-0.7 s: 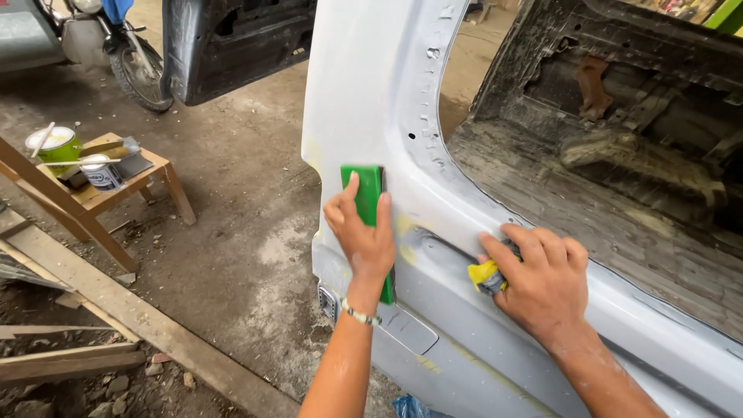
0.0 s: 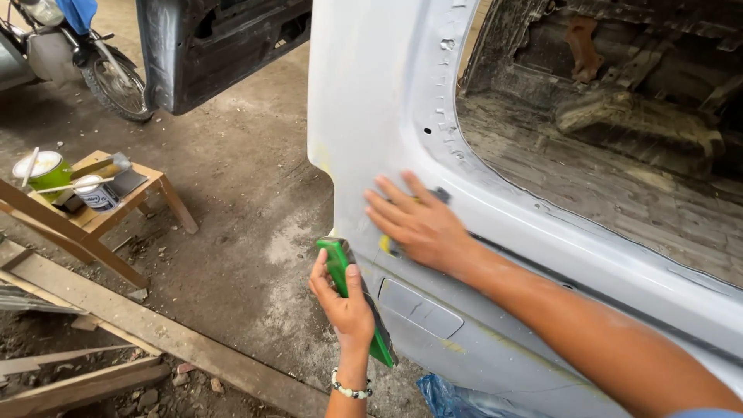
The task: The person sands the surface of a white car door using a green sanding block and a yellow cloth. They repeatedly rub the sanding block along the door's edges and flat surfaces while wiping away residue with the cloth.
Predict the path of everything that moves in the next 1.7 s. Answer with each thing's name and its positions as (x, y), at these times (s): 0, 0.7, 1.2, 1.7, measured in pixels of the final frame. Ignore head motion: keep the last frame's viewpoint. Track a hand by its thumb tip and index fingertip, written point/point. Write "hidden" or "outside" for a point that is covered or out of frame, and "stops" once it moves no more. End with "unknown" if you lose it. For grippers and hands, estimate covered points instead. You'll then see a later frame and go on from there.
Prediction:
green sanding block: (355, 301) (441, 282) (448, 240) (439, 241)
yellow and gray cloth: (409, 225) (541, 273) stops
left hand: (350, 267)/(321, 251) (468, 257)/(411, 234) (462, 207)/(403, 205) (436, 204)/(387, 211)
right hand: (402, 227)/(369, 205) (527, 266)/(523, 245) (525, 263)/(526, 246) (530, 265)/(530, 248)

